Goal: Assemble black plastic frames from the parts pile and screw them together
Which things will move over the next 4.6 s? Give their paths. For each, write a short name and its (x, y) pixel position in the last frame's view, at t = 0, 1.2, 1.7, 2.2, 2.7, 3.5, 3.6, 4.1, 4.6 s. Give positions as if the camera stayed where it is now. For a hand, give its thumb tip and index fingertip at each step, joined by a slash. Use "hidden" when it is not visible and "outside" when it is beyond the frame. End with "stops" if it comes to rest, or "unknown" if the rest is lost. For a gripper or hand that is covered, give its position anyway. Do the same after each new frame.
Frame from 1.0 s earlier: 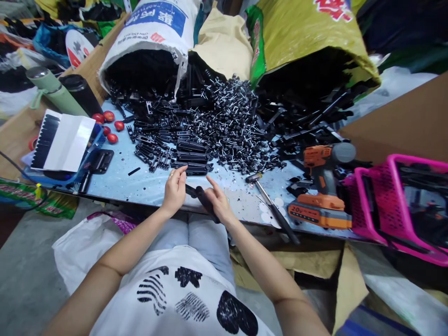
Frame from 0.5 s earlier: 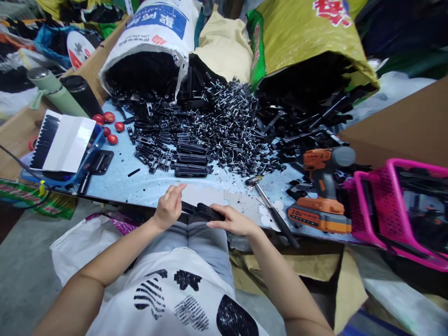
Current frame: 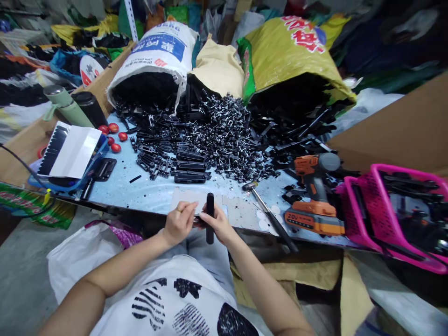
black plastic frame bar: (210, 217) hidden hidden (197, 187) (200, 195) (203, 191) stops
small black plastic connector: hidden hidden hidden (163, 169) (178, 181) (195, 192) (196, 192) hidden hidden
left hand: (187, 208)/(192, 199) (192, 209)/(191, 200) (145, 150)/(147, 148) (166, 165)/(162, 167) (182, 181)/(181, 180) (194, 196)/(197, 184) (195, 196)/(199, 184) (195, 200)/(195, 182) (199, 197)/(203, 181)

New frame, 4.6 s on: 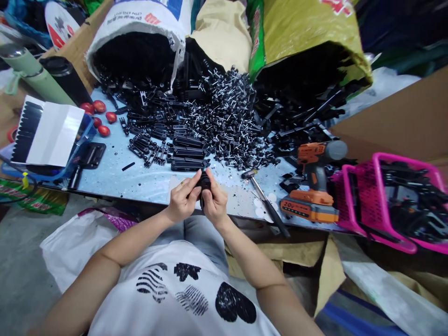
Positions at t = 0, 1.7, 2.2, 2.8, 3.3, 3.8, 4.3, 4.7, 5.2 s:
black plastic frame bar: (204, 183) (198, 191) (188, 188) (189, 186) (186, 187) (184, 190) (198, 186) stops
long flat black plastic arm: hidden hidden (236, 154) (214, 203) (213, 200) (215, 198) (224, 197) stops
left hand: (199, 189)/(204, 171) (195, 189)/(201, 182) (217, 176)/(216, 165) (201, 189)/(205, 184) (205, 203)/(202, 184) (205, 201)/(202, 189) (219, 184)/(220, 175) (222, 154)/(223, 156) (175, 180)/(178, 177)

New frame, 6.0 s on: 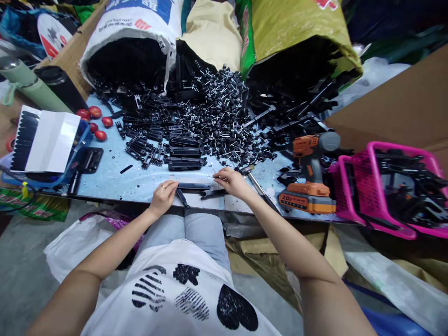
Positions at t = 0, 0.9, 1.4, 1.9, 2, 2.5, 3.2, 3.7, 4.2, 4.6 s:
black plastic frame bar: (193, 187) (192, 187) (192, 188) (195, 188) (196, 187) (200, 257) (185, 193) (184, 196) (219, 273) (186, 176)
long flat black plastic arm: (221, 193) (221, 193) (220, 192) (218, 191) (219, 193) (228, 265) (222, 192) (215, 200) (239, 281) hidden
left hand: (174, 188)/(179, 184) (175, 189)/(179, 183) (207, 199)/(204, 184) (202, 201)/(202, 184) (200, 198)/(196, 187) (191, 236)/(193, 243) (188, 180)/(177, 187) (190, 195)/(177, 196) (203, 277)/(215, 237) (190, 183)/(193, 174)

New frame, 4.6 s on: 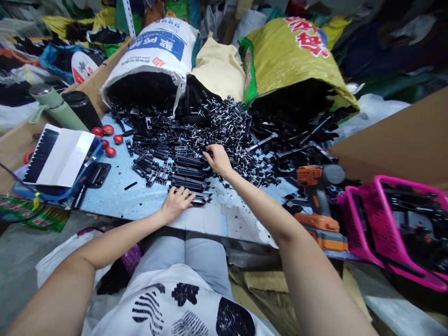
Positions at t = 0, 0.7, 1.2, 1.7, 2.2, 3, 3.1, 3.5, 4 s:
black plastic frame bar: hidden (197, 99) (209, 153) (229, 219) (229, 209) (222, 218) (221, 218) (209, 219) (202, 212)
left hand: (192, 205)/(196, 196) (145, 135)/(147, 130) (146, 140)/(142, 137) unknown
right hand: (204, 153)/(205, 150) (194, 115)/(194, 116) (213, 160)/(204, 155) (231, 220)/(228, 208) (225, 211)/(227, 200) (217, 223)/(218, 212) (216, 219)/(224, 205) (210, 209)/(206, 198) (199, 219)/(198, 198)

